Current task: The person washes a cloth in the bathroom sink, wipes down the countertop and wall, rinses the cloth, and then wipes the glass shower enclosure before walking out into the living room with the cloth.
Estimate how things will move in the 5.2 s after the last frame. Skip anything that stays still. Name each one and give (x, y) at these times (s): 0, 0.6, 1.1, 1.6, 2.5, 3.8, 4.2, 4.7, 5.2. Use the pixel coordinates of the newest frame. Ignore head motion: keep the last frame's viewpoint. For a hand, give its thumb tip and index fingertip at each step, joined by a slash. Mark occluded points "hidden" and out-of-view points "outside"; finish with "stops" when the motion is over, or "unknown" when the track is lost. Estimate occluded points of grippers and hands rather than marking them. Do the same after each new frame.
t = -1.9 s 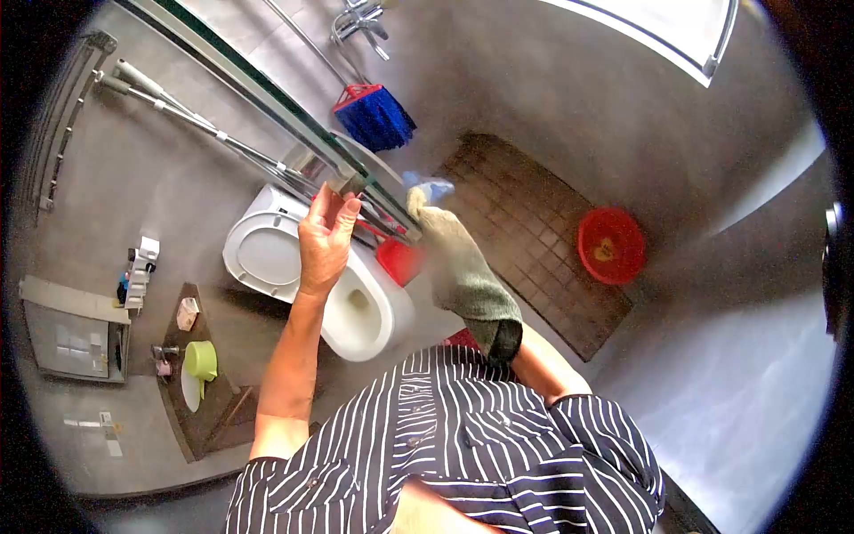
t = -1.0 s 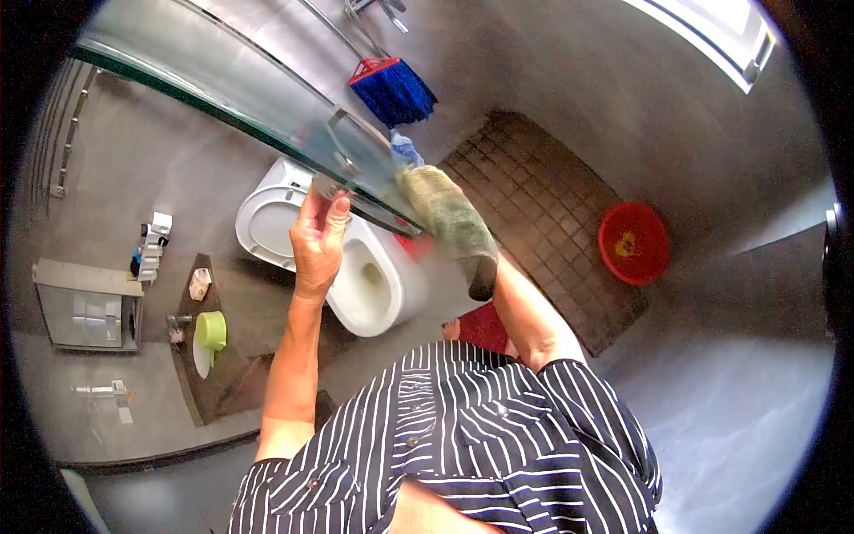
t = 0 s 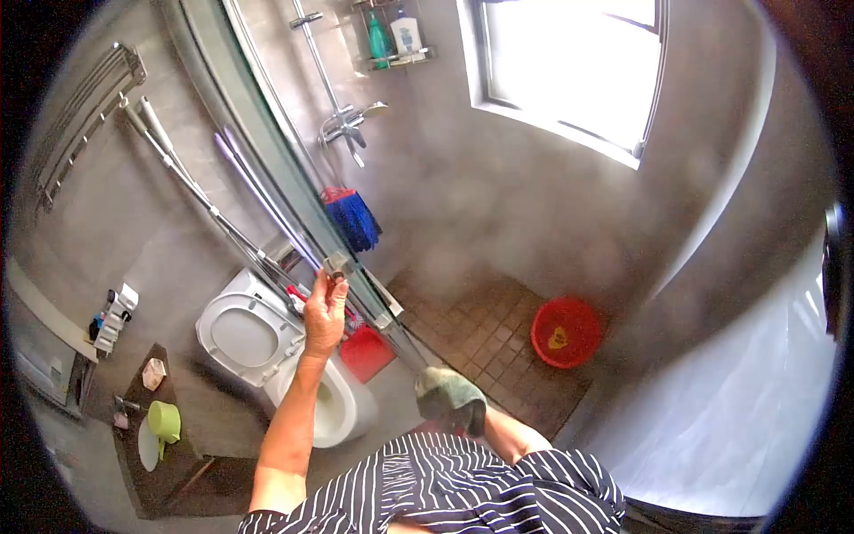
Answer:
green and blue cloth: (450, 398) (314, 448) (241, 487) (231, 530) outside outside outside hidden hidden
glass shower door: (287, 187) (242, 245) (221, 281) (221, 281) hidden hidden hidden hidden hidden
left hand: (346, 283)/(338, 265) (260, 405)/(247, 395) (250, 525)/(248, 526) (236, 526)/(234, 524) outside outside outside unknown
right hand: (427, 390)/(429, 387) (309, 470)/(305, 466) (256, 518)/(251, 518) (216, 532)/outside unknown

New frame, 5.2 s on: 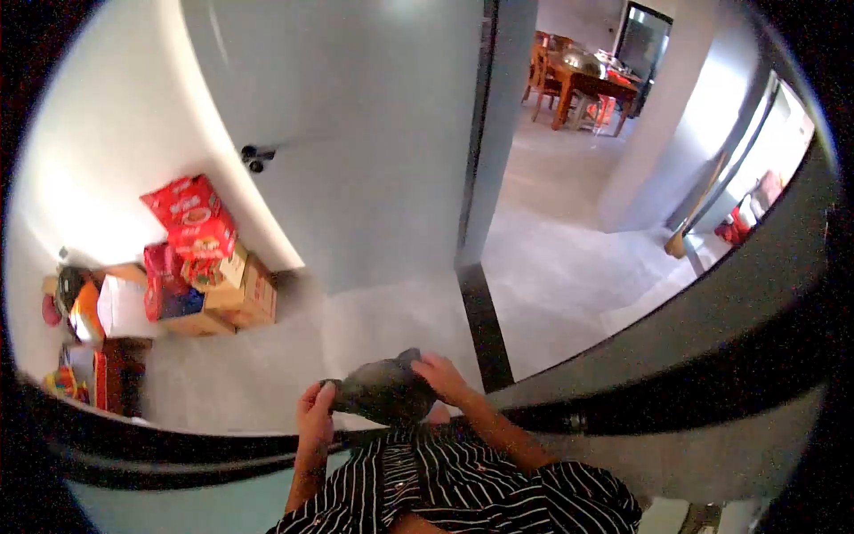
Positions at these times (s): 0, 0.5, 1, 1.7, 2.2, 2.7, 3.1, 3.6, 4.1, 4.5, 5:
green and blue cloth: (383, 391) (440, 259) (480, 180) (506, 70) (524, 76) (502, 86) (514, 83) (425, 48) (412, 33) (400, 26) (370, 20)
left hand: (331, 386)/(337, 389) (400, 210)/(402, 216) (437, 126)/(443, 130) (503, 51)/(502, 49) (513, 35)/(509, 35) (473, 80)/(463, 77) (463, 89)/(451, 94) (423, 54)/(417, 52) (405, 34)/(402, 35) (395, 27)/(390, 26) (369, 31)/(366, 32)
right hand: (413, 365)/(418, 367) (488, 288)/(484, 284) (542, 220)/(545, 216) (506, 97)/(515, 87) (543, 121)/(543, 123) (533, 87)/(533, 90) (492, 77)/(494, 83) (439, 43)/(439, 48) (420, 31)/(413, 32) (402, 25)/(399, 26) (370, 19)/(368, 21)

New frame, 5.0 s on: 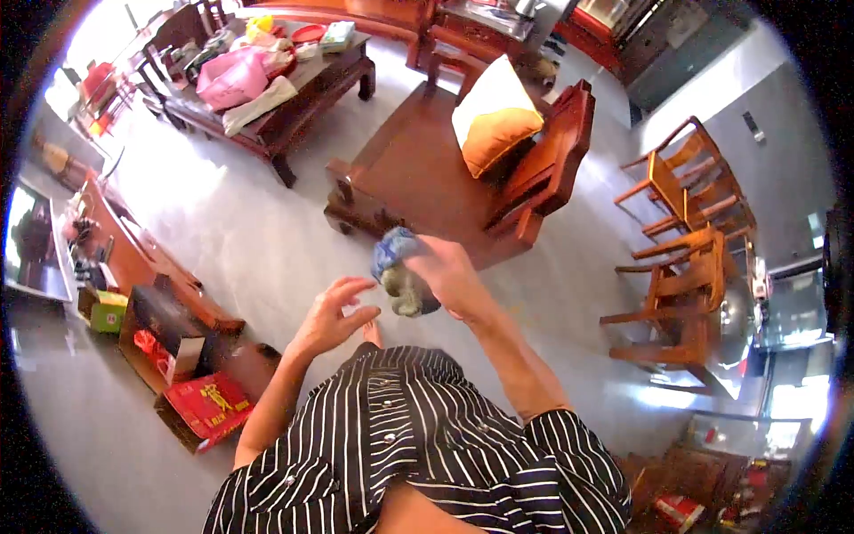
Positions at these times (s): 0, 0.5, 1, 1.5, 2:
green and blue cloth: (403, 272) (422, 197) (573, 190) (571, 221) (568, 168)
left hand: (376, 311)/(374, 285) (342, 196)/(346, 200) (519, 222)/(525, 201) (516, 246)/(520, 234) (532, 177)/(524, 165)
right hand: (411, 259)/(402, 258) (490, 159)/(485, 142) (632, 198)/(622, 185) (602, 215)/(625, 192) (575, 143)/(588, 124)

